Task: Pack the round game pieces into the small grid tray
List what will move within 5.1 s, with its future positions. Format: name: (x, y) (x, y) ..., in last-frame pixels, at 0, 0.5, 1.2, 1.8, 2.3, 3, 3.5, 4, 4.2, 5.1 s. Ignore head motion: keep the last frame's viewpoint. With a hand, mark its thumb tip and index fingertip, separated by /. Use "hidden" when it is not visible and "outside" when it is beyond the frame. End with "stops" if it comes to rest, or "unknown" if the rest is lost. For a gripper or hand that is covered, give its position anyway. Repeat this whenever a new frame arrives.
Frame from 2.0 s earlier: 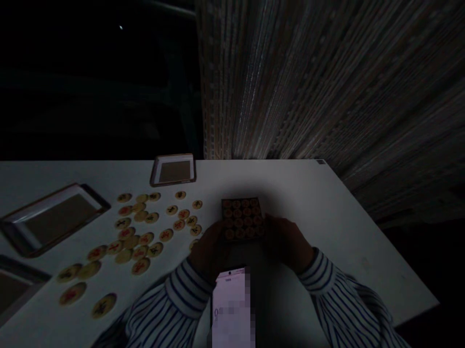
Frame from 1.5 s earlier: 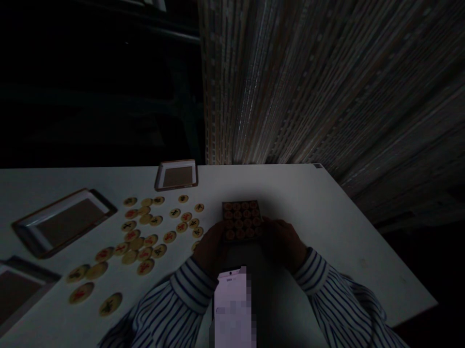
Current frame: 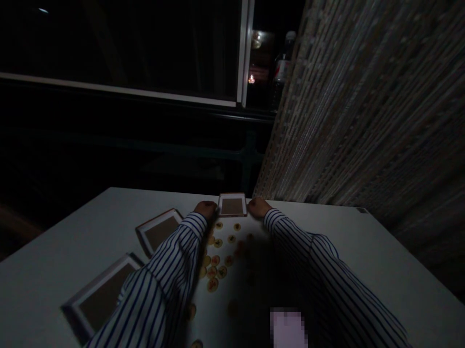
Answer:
small printed Chinese chess box lid: (232, 205) (232, 204) (248, 210) (265, 213) (266, 221) (265, 239) (259, 228) (256, 210) (259, 215) (261, 221)
left hand: (218, 206)/(219, 210) (221, 207)/(222, 208) (238, 234)/(233, 216) (252, 232)/(247, 211) (257, 224)/(250, 204) (249, 215)/(243, 204) (252, 218)/(245, 201) (242, 206)/(234, 199) (243, 210)/(235, 204) (251, 220)/(248, 207)
right hand: (248, 207)/(248, 212) (246, 208)/(245, 212) (272, 214)/(266, 208) (296, 232)/(288, 212) (301, 222)/(290, 217) (291, 216)/(283, 217) (288, 216)/(279, 209) (288, 215)/(279, 209) (289, 216)/(280, 209) (285, 225)/(281, 204)

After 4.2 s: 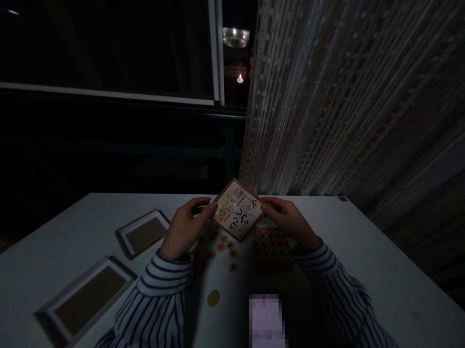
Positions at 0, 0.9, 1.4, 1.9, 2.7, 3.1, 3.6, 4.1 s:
small printed Chinese chess box lid: (238, 209) (239, 215) (240, 214) (243, 225) (243, 224) (240, 214) (248, 202) (256, 204)
left hand: (216, 204)/(212, 200) (223, 213)/(223, 201) (221, 212)/(221, 204) (230, 221)/(233, 205) (226, 215)/(223, 199) (223, 207)/(214, 193) (237, 224)/(235, 200) (241, 220)/(237, 198)
right hand: (262, 207)/(255, 201) (259, 215)/(257, 197) (259, 218)/(252, 206) (255, 226)/(249, 214) (262, 207)/(259, 198) (259, 212)/(259, 199) (271, 205)/(266, 196) (282, 217)/(277, 199)

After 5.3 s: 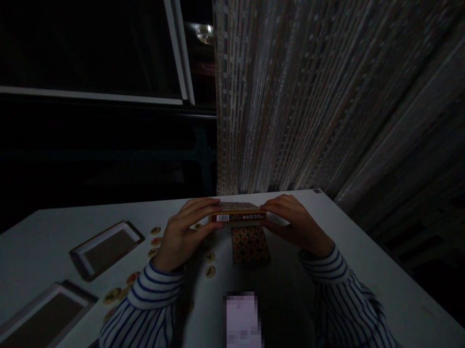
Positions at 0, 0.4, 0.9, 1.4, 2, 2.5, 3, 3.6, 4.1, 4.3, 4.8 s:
small printed Chinese chess box lid: (238, 214) (243, 212) (249, 207) (248, 210) (248, 213) (248, 214) (249, 215) (249, 216) stops
left hand: (219, 226)/(221, 209) (224, 223)/(226, 208) (232, 212)/(231, 201) (234, 212)/(232, 204) (234, 214)/(233, 207) (234, 215)/(234, 208) (236, 215)/(234, 207) (236, 215)/(236, 209) (236, 217)/(236, 212) (236, 218)/(236, 213) (236, 219)/(237, 215)
right hand: (265, 224)/(259, 210) (269, 220)/(263, 207) (269, 210)/(265, 200) (267, 211)/(262, 203) (266, 212)/(261, 205) (265, 215)/(261, 208) (267, 215)/(261, 209) (267, 216)/(262, 210) (268, 217)/(262, 212) stops

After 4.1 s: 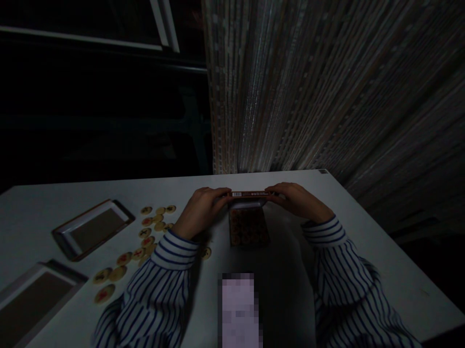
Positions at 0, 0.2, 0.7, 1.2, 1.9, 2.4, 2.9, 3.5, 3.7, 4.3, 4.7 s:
small printed Chinese chess box lid: (248, 198) (249, 199) (249, 201) (249, 201) (251, 207) (250, 211) (251, 216) (250, 219) (250, 219) stops
left hand: (232, 199)/(232, 193) (232, 200)/(233, 194) (233, 202)/(233, 197) (233, 205)/(233, 199) (233, 211)/(235, 202) (232, 217)/(234, 207) (232, 223)/(234, 213) (233, 234)/(236, 227) (233, 238)/(236, 229) (233, 246)/(239, 238) (233, 249)/(238, 239)
right hand: (269, 200)/(262, 194) (269, 200)/(263, 195) (269, 202)/(263, 197) (270, 204)/(264, 199) (271, 211)/(266, 206) (272, 216)/(267, 209) (273, 222)/(267, 212) (276, 230)/(268, 220) (277, 234)/(269, 223) (276, 240)/(269, 229) (275, 242)/(269, 233)

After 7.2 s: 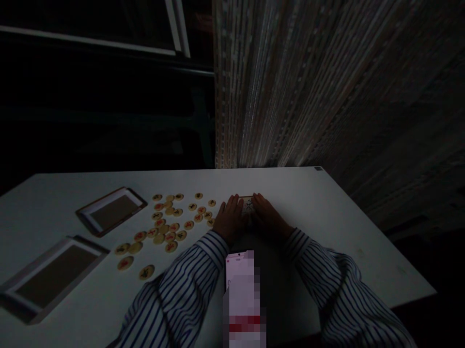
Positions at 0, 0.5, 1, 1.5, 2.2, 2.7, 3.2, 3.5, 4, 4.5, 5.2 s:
small printed Chinese chess box lid: (247, 208) (247, 210) (248, 210) (248, 210) (248, 204) (270, 197) (285, 192) (289, 191) (293, 188) stops
left hand: (245, 215)/(243, 200) (237, 208)/(241, 208) unknown
right hand: (253, 213)/(251, 199) (262, 211)/(259, 209) (262, 211)/(259, 209) (262, 210)/(258, 209) (263, 201)/(261, 198) (286, 194)/(282, 191) (299, 189)/(296, 188) (303, 187)/(301, 186) (305, 185)/(303, 184) stops

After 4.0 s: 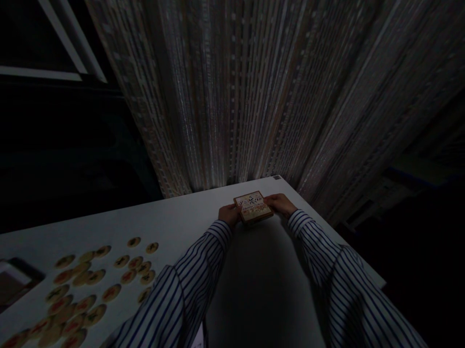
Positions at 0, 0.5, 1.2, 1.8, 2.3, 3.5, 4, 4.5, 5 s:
left hand: (243, 207)/(242, 203) (243, 205)/(242, 203) (252, 213)/(245, 204) (250, 224)/(245, 205) (249, 223)/(245, 204) (249, 218)/(243, 203) stops
right hand: (263, 202)/(262, 201) (263, 201)/(261, 201) (263, 200)/(262, 200) (259, 220)/(258, 203) (259, 219)/(257, 201) (260, 216)/(259, 199) (259, 216)/(259, 199) (255, 204)/(255, 193) (257, 207)/(259, 194)

